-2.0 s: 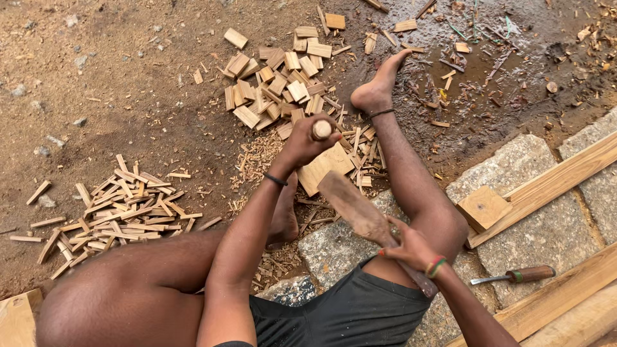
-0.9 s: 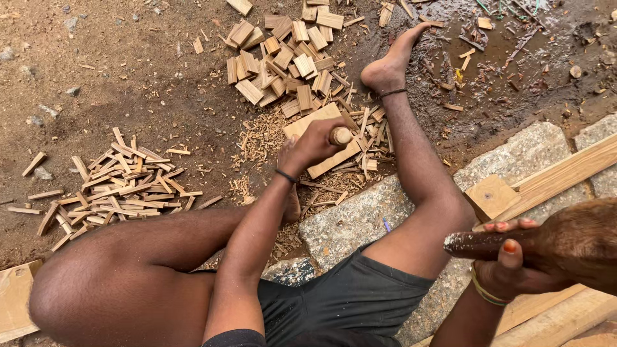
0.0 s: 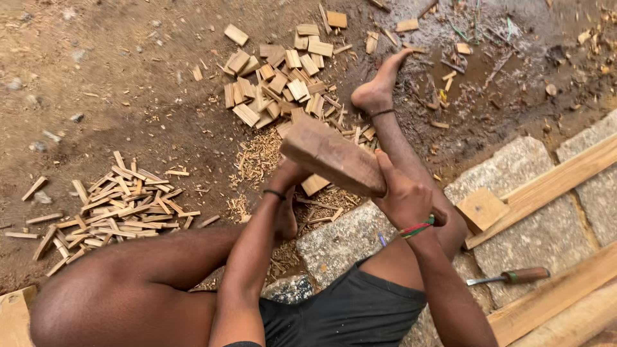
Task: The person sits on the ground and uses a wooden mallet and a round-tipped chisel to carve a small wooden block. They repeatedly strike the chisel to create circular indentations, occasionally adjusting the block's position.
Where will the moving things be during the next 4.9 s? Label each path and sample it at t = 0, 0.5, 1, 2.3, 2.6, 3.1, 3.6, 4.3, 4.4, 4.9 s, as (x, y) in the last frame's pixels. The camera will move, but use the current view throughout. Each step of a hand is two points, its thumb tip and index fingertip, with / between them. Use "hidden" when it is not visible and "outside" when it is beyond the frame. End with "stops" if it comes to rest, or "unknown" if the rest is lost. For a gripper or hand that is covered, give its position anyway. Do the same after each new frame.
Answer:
wooden mallet: (339, 162) (430, 148) (439, 144) (339, 153) (339, 151) (350, 161) (359, 168) (367, 170) (374, 172) (392, 171)
wide-bladed chisel with round wooden handle: (314, 140) (306, 140) (326, 145) hidden hidden (305, 156) (304, 156) (297, 138) (299, 137) (309, 147)
left hand: (311, 167)/(305, 167) (325, 147)/(317, 142) (339, 150)/(335, 140) (325, 157)/(322, 144) (315, 164)/(313, 145) (321, 166)/(320, 146) (318, 166)/(316, 154) (315, 147)/(309, 129) (318, 145)/(310, 142) (324, 155)/(315, 149)
right hand: (373, 193)/(381, 152) (406, 193)/(462, 163) (406, 187)/(467, 167) (364, 177)/(386, 140) (366, 179)/(384, 141) (368, 186)/(387, 149) (374, 196)/(398, 163) (361, 203)/(395, 166) (366, 213)/(404, 180) (366, 210)/(413, 181)

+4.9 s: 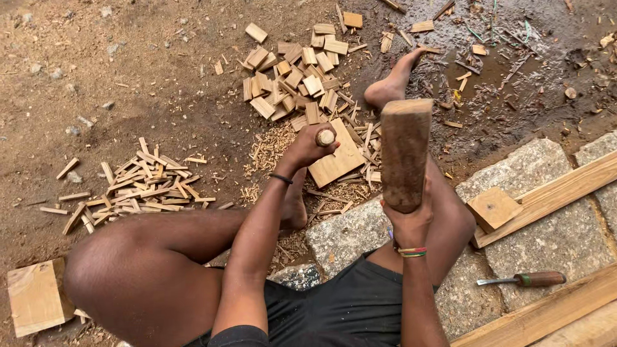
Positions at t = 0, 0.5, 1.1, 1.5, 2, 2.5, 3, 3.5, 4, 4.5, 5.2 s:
wooden mallet: (405, 159) (440, 127) (357, 142) (384, 199) (366, 181) stops
wide-bladed chisel with round wooden handle: (325, 138) (302, 129) (313, 153) (288, 121) (286, 121) (277, 119) (286, 123) (284, 125) (286, 130) (287, 126) (302, 125)
small wood piece: hidden (324, 148) (324, 148) (324, 148) (324, 148) (305, 155) (303, 148) (315, 145) (311, 143) (308, 150) (325, 142)
left hand: (339, 147)/(331, 141) (323, 138)/(313, 135) (331, 174)/(323, 166) (313, 126)/(304, 124) (309, 119)/(299, 118) (296, 115)/(288, 114) (302, 121)/(292, 116) (300, 121)/(291, 118) (301, 126)/(292, 123) (299, 126)/(291, 120) (315, 124)/(307, 119)
right hand: (379, 201)/(427, 173) (400, 172)/(468, 150) (372, 208)/(399, 171) (383, 224)/(400, 203) (337, 172)/(341, 157) (304, 160)/(302, 155) (302, 157)/(301, 150) (319, 136)/(316, 152) (309, 146)/(309, 151) (309, 157)/(308, 151) (346, 148)/(350, 141)

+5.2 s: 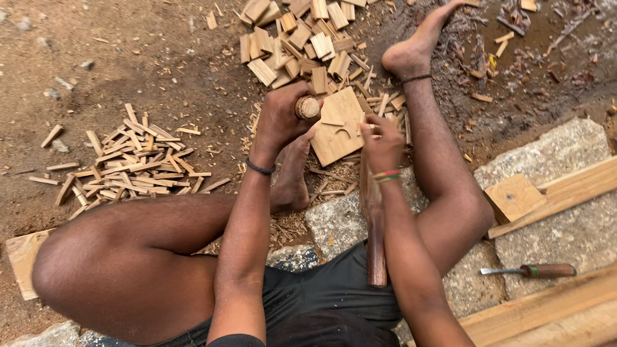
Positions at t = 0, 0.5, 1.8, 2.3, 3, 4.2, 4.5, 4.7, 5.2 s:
wooden mallet: (373, 212) (378, 197) (471, 196) (550, 101) (434, 145) (355, 209) stops
wide-bladed chisel with round wooden handle: (308, 108) (329, 111) (330, 96) (332, 109) (306, 110) (144, 35) (166, 75) (204, 115) (214, 115)
small wood piece: (333, 123) (333, 123) (333, 123) (333, 123) (333, 123) (333, 123) (333, 123) (333, 123) (324, 134)
left hand: (323, 106)/(313, 100) (352, 111)/(341, 107) (350, 107)/(340, 101) (350, 119)/(339, 113) (328, 116)/(320, 114) (213, 59)/(197, 51) (212, 97)/(210, 88) (237, 140)/(236, 127) (242, 137)/(243, 125)
right hand: (360, 128)/(365, 119) (360, 218)/(402, 181) (438, 230)/(420, 202) (437, 176)/(525, 133) (407, 200)/(448, 167) (392, 147)/(399, 140) (365, 130)/(378, 126) (363, 114)/(369, 110) (326, 145)/(334, 132)

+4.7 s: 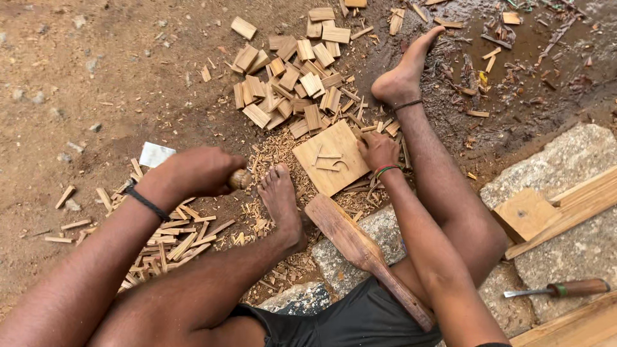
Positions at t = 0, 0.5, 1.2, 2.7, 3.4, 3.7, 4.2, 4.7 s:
wide-bladed chisel with round wooden handle: (202, 169) (212, 168) (198, 169) (194, 159) (210, 160) (217, 161) (222, 152) (225, 150)
small wood piece: (329, 162) (318, 171) hidden hidden hidden hidden hidden hidden
small wood piece: hidden hidden hidden hidden hidden (310, 76) (335, 104) (319, 157)
left hand: (235, 187)/(233, 176) (240, 184)/(239, 174) (225, 185)/(222, 173) (220, 161)/(217, 139) (241, 163)/(233, 153) (244, 169)/(239, 156) (249, 160)/(241, 151) (253, 168)/(248, 148)
right hand: (357, 145)/(362, 140) (323, 178)/(330, 165) (307, 153)/(328, 142) (245, 154)/(255, 117) (322, 86)/(341, 75) (322, 93)/(330, 77) (337, 121)/(343, 101) (331, 157)/(324, 149)

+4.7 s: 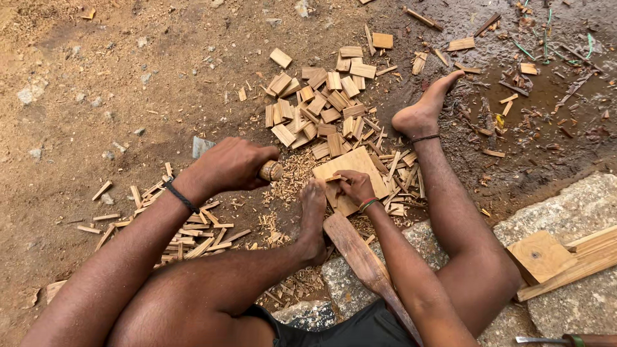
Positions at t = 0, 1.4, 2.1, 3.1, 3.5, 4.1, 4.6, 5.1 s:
wooden mallet: (364, 262) (377, 262) (590, 239) (495, 202) (403, 190) (610, 269) (395, 182) (458, 181)
wide-bladed chisel with round wooden handle: (246, 163) (358, 149) (358, 163) (362, 172) (349, 177) (361, 174) (354, 172) (347, 170)
small wood piece: (334, 178) (356, 208) stops
left hand: (270, 183)/(267, 163) (379, 166)/(369, 146) (378, 172)/(367, 168) (376, 183)/(367, 178) (364, 187)/(364, 171) (377, 184)/(368, 178) (365, 186)/(365, 175) (366, 180)/(357, 174)
right hand: (342, 182)/(336, 174) (395, 302)/(405, 259) (505, 317)/(546, 284) (467, 231)/(509, 224) (429, 220)/(465, 202) (503, 238)/(580, 240) (427, 219)/(448, 189) (436, 227)/(504, 211)

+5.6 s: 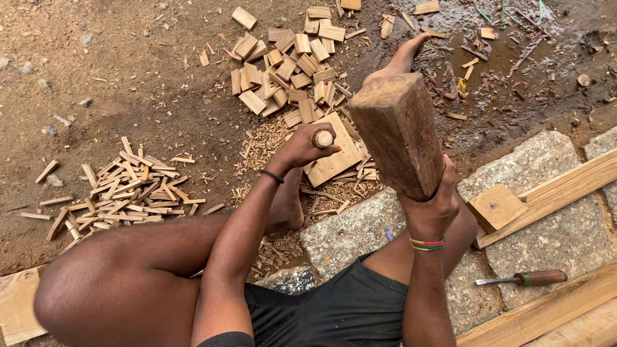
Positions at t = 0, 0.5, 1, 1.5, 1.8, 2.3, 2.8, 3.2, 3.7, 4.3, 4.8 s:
wooden mallet: (403, 140) (350, 156) (391, 182) (352, 233) (336, 216) stops
wide-bladed chisel with round wooden handle: (323, 139) (313, 143) (303, 146) (293, 98) (308, 115) (118, 96) (167, 139) (181, 132) (204, 146) (207, 158) (197, 130)
small wood piece: hidden hidden (323, 161) (323, 161) (323, 161) (327, 158) (335, 153) (254, 140) hidden hidden hidden
small wood piece: hidden hidden hidden hidden hidden hidden hidden hidden (327, 80) (313, 76) (311, 145)
left hand: (340, 151)/(328, 146) (324, 140)/(322, 127) (321, 157)/(313, 150) (324, 101)/(310, 96) (336, 117)/(335, 117) (180, 104)/(163, 98) (204, 151)/(196, 142) (215, 147)/(211, 139) (222, 154)/(218, 142) (237, 170)/(234, 161) (235, 144)/(228, 128)
right hand: (396, 177)/(449, 153) (382, 172)/(400, 151) (386, 233)/(421, 196) (368, 275)/(374, 246) (383, 234)/(385, 216) (328, 169)/(323, 141) (337, 160)/(340, 147) (255, 152)/(258, 134) (329, 87)/(338, 80) (311, 84)/(317, 78) (317, 150)/(319, 142)

